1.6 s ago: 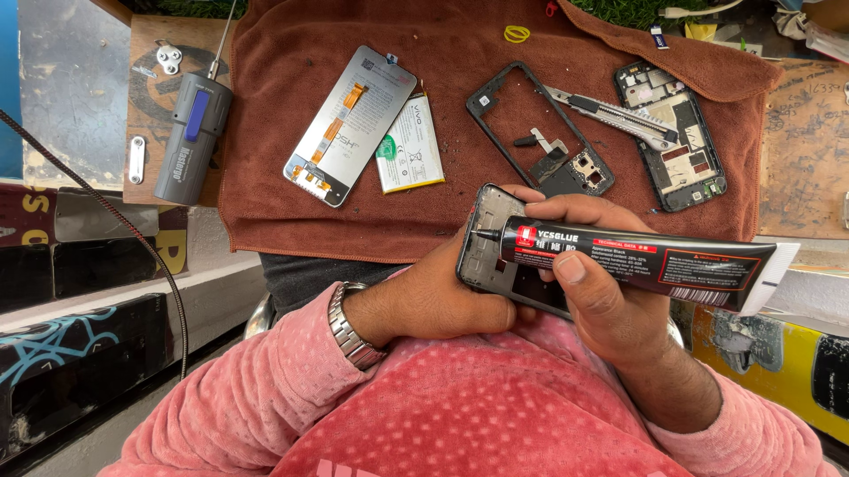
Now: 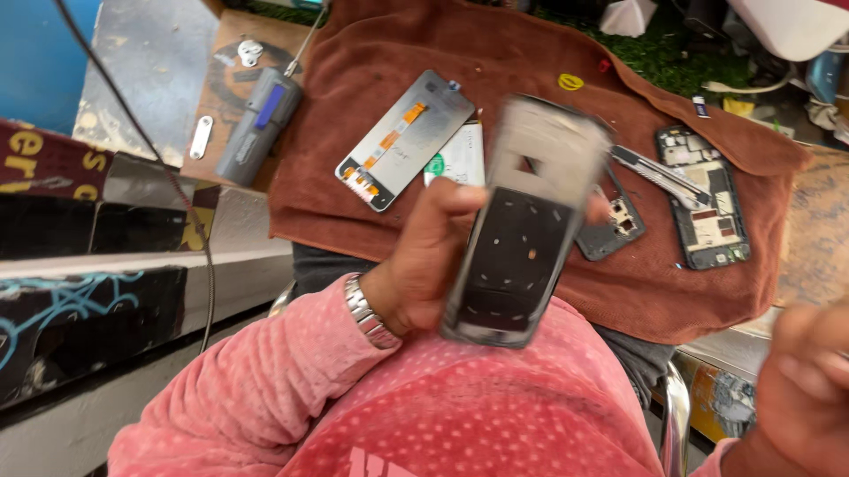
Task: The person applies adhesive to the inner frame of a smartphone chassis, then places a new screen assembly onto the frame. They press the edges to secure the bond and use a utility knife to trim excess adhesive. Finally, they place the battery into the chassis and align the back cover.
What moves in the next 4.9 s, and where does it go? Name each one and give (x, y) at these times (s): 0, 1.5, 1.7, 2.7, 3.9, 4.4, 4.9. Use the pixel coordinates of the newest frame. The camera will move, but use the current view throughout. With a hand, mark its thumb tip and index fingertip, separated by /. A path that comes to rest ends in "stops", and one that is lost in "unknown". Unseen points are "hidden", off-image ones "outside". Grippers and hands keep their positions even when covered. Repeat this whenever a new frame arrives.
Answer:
gray phone chassis: (524, 223) (550, 260) (551, 259) (548, 262) (558, 273) stops
black and red glue tube: hidden (615, 352) (617, 351) (628, 344) (767, 276) (750, 273) (730, 270)
left hand: (481, 191)/(574, 196) (498, 179)/(583, 262) (499, 180)/(583, 265) (502, 180)/(583, 257) (528, 230)/(617, 295) stops
right hand: outside (534, 347)/(539, 276) (535, 347)/(540, 276) (548, 334)/(555, 267) (708, 243)/(700, 197) (688, 235)/(691, 193) (671, 236)/(673, 196)

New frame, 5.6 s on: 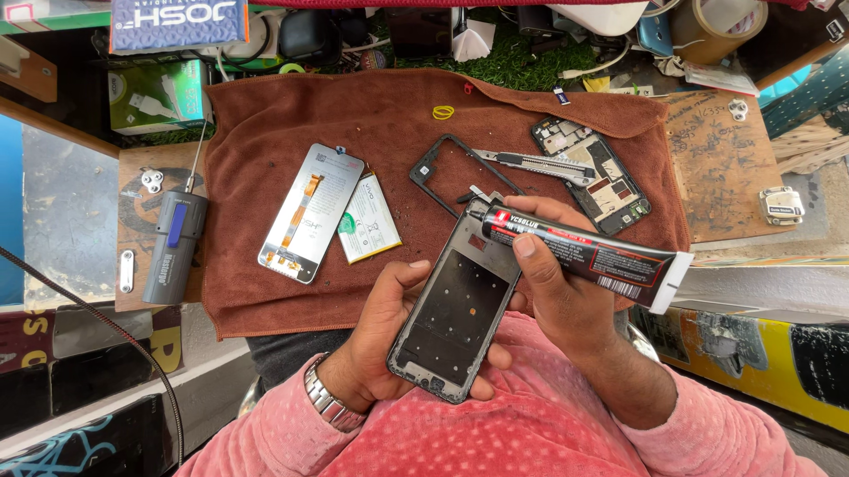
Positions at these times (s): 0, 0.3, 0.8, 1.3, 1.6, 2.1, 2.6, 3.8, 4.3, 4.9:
black and red glue tube: (584, 254) (580, 258) (573, 262) (570, 267) (568, 267) (563, 279) (571, 267) (555, 295) stops
right hand: (524, 241)/(516, 207) (525, 243)/(515, 206) (516, 249)/(509, 208) (516, 253)/(507, 219) (512, 257)/(503, 223) (500, 269)/(493, 233) (511, 257)/(505, 221) (491, 290)/(479, 250) stops

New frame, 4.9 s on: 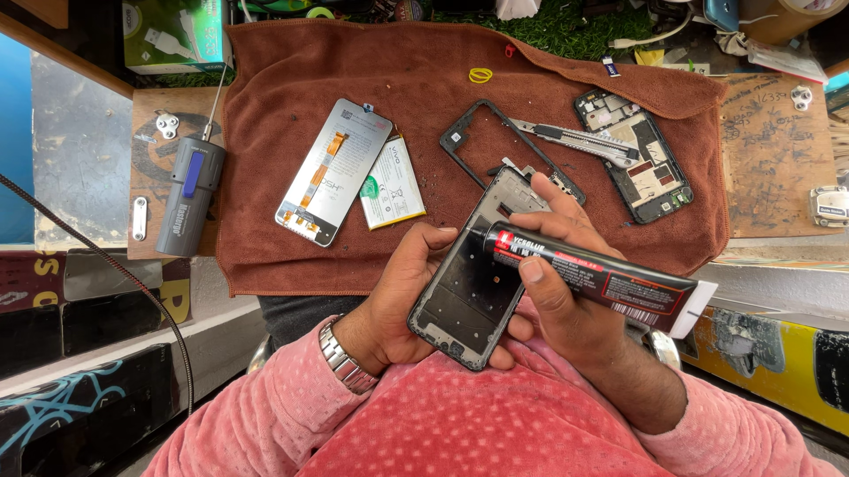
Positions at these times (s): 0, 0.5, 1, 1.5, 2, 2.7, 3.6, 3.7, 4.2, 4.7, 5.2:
gray phone chassis: (480, 272) (479, 271) (478, 272) (475, 271) (472, 270) (475, 264) (478, 263) (478, 262) (477, 262) (448, 224) (422, 185)
black and red glue tube: (597, 276) (592, 284) (591, 290) (588, 297) (585, 304) (583, 302) (573, 314) (573, 313) (582, 302) (681, 254) (600, 205)
left hand: (446, 223)/(528, 267) (446, 221)/(529, 270) (446, 223)/(528, 272) (446, 220)/(528, 270) (447, 222)/(522, 261) (448, 224)/(520, 260) (448, 224)/(512, 254) (447, 224)/(511, 255) (449, 225)/(520, 259) (410, 204)/(486, 204) (411, 187)/(415, 153)
right hand: (527, 265)/(516, 225) (520, 276)/(510, 232) (516, 279)/(505, 237) (510, 290)/(502, 242) (508, 301)/(497, 249) (507, 299)/(497, 250) (499, 317)/(485, 264) (499, 317)/(484, 264) (507, 300)/(494, 250) (640, 249)/(675, 171) (564, 196)/(638, 175)

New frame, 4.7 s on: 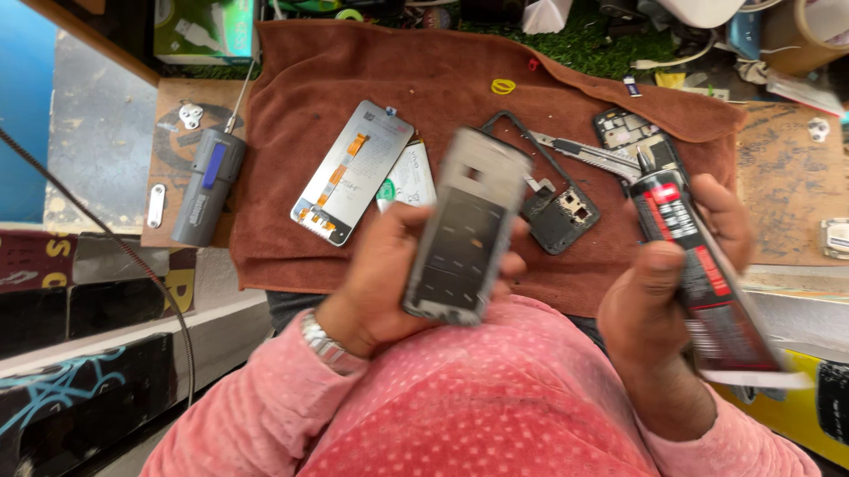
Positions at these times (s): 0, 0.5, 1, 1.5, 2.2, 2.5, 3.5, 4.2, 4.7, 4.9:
gray phone chassis: (466, 227) (440, 187) (444, 169) stops
black and red glue tube: (699, 272) (618, 218) (460, 254) (429, 237) (457, 257) (459, 257) (504, 248) (654, 53) stops
phone screen assembly: (352, 172) (352, 172) (352, 172) (352, 172) (352, 172) (352, 172) (352, 172) (349, 168) (449, 230) (458, 235)
small black glue cap: (507, 178) (507, 178) (507, 178) (505, 196) (502, 225) (501, 226) hidden (709, 93) stops
left hand: (429, 205)/(505, 209) (431, 188)/(435, 155) (485, 254)/(479, 194) (475, 241)/(454, 243) (483, 269)/(473, 248) (486, 270)/(472, 246) (489, 274)/(499, 214) (361, 171)/(331, 145) (446, 249)/(428, 230) (454, 256)/(437, 235)
right hand: (661, 263)/(698, 188) (582, 206)/(662, 190) (501, 212)/(539, 196) (513, 189)/(502, 176) (524, 231)/(509, 205) (519, 235)/(508, 209) (487, 261)/(495, 219) (585, 125)/(608, 95) (510, 183)/(518, 169) (518, 182)/(525, 164)

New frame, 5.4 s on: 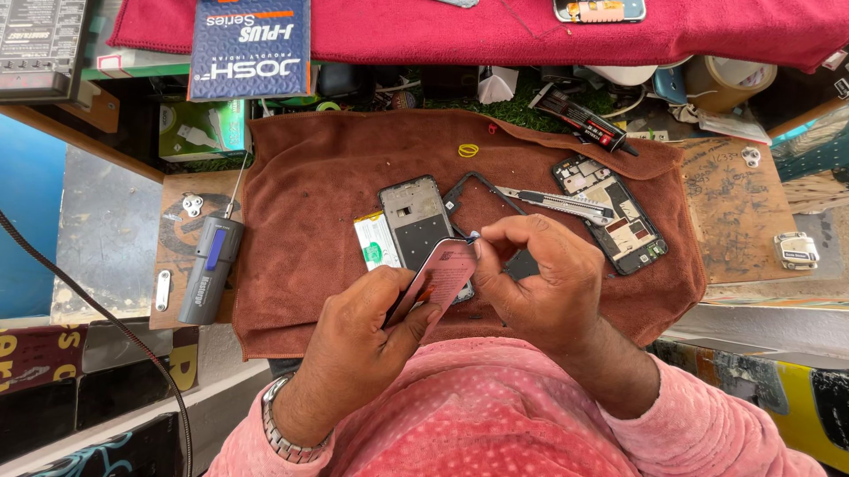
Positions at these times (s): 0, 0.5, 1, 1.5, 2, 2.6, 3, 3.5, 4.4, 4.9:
gray phone chassis: (422, 229) (422, 229) (422, 229) (422, 229) (422, 229) (422, 229) (419, 239) (421, 240) (385, 231) (395, 229)
phone screen assembly: (432, 285) (437, 283) (439, 280) (437, 280) (353, 252) (500, 259) (629, 235) (693, 228) (496, 294) (481, 226)
left hand: (436, 308)/(422, 290) (437, 310)/(426, 294) (435, 304)/(424, 286) (435, 303)/(427, 287) (352, 241)/(350, 235) (466, 287)/(469, 238) (430, 279)/(468, 260) (419, 279)/(464, 243) (313, 196)/(389, 160) (340, 192)/(377, 146)
right hand: (481, 242)/(489, 231) (488, 246)/(491, 238) (482, 241)/(490, 241) (483, 246)/(488, 248) (525, 359)/(535, 331) (511, 291)/(511, 238) (599, 290)/(617, 214) (649, 264)/(738, 203) (461, 363)/(524, 240) (457, 265)/(479, 183)

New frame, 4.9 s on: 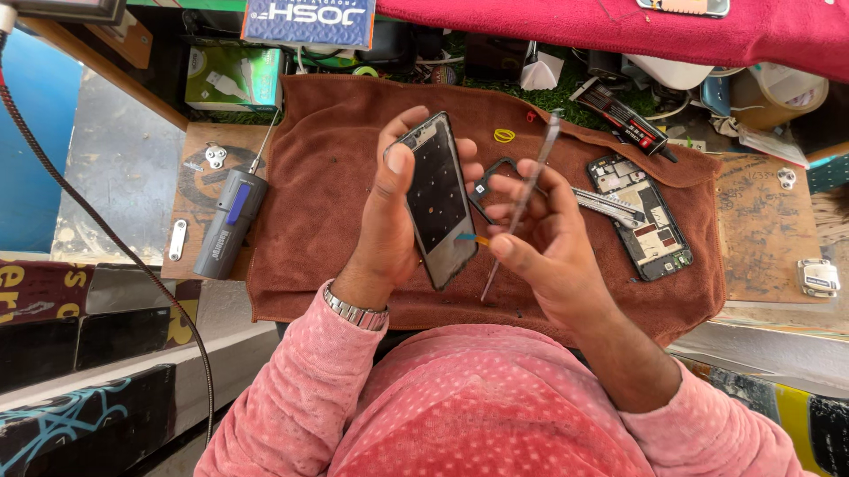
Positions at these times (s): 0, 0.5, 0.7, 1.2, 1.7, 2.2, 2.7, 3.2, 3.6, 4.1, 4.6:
gray phone chassis: (436, 200) (423, 207) (419, 201) (416, 207) (418, 208) (421, 209) hidden hidden hidden hidden (425, 215)
phone screen assembly: (520, 208) (451, 195) (453, 198) (441, 201) (443, 204) (443, 206) (432, 204) (402, 192) (411, 195) (427, 204) (448, 210)
left hand: (394, 151)/(427, 112) (378, 144)/(454, 140) (373, 146)/(446, 133) (380, 148)/(453, 142) (382, 149)/(453, 136) (384, 153)/(454, 141) (354, 134)/(445, 124) (273, 117)/(406, 109) (286, 122)/(417, 113) (305, 124)/(447, 105) (424, 163)/(448, 108)
right hand: (498, 243)/(525, 163) (432, 250)/(484, 145) (428, 254)/(496, 146) (422, 264)/(491, 152) (424, 270)/(496, 158) (425, 270)/(495, 162) (442, 254)/(505, 165) (475, 250)/(461, 244) (470, 256)/(461, 243) (475, 265)/(464, 249) (486, 270)/(477, 252)

